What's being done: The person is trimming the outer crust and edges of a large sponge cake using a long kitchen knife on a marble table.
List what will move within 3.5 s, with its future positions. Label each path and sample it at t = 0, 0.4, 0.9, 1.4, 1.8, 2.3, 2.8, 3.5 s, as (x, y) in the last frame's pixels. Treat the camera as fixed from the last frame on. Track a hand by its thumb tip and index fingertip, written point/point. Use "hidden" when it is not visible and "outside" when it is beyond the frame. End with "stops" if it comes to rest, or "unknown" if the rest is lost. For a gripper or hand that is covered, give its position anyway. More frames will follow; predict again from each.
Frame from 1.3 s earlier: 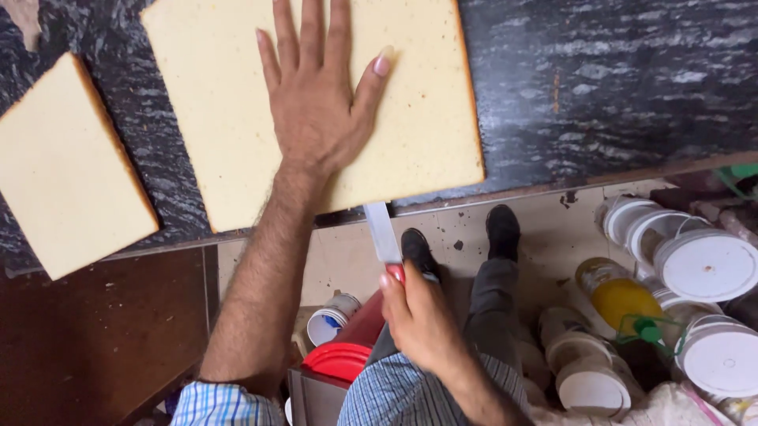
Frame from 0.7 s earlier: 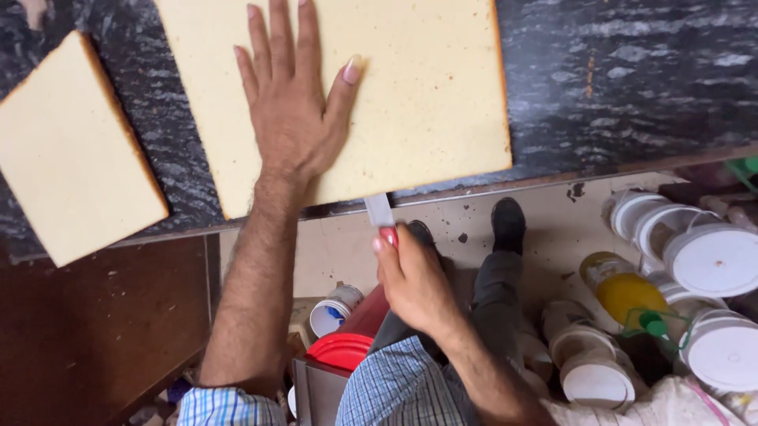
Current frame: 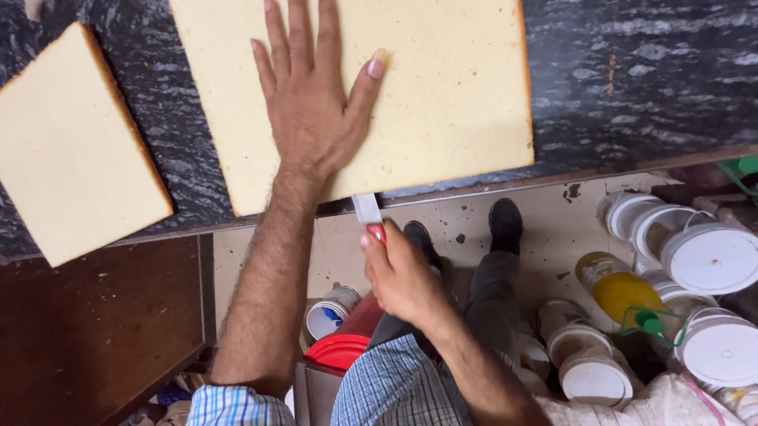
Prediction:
long kitchen knife with red handle: (368, 213) (370, 207) (363, 226) (350, 243) (339, 242) (316, 228) (298, 229) (292, 239)
left hand: (381, 63)/outside (354, 72)/(294, 11) (351, 75)/(296, 21) (306, 83)/(241, 31) (306, 88)/(245, 39) (300, 90)/(249, 50) (214, 120)/(163, 85) (227, 130)/(160, 102)
right hand: (363, 238)/(367, 253) (365, 231)/(368, 247) (359, 253)/(366, 260) (345, 276)/(348, 283) (334, 276)/(339, 285) (310, 255)/(314, 264) (293, 254)/(302, 265) (288, 268)/(294, 277)

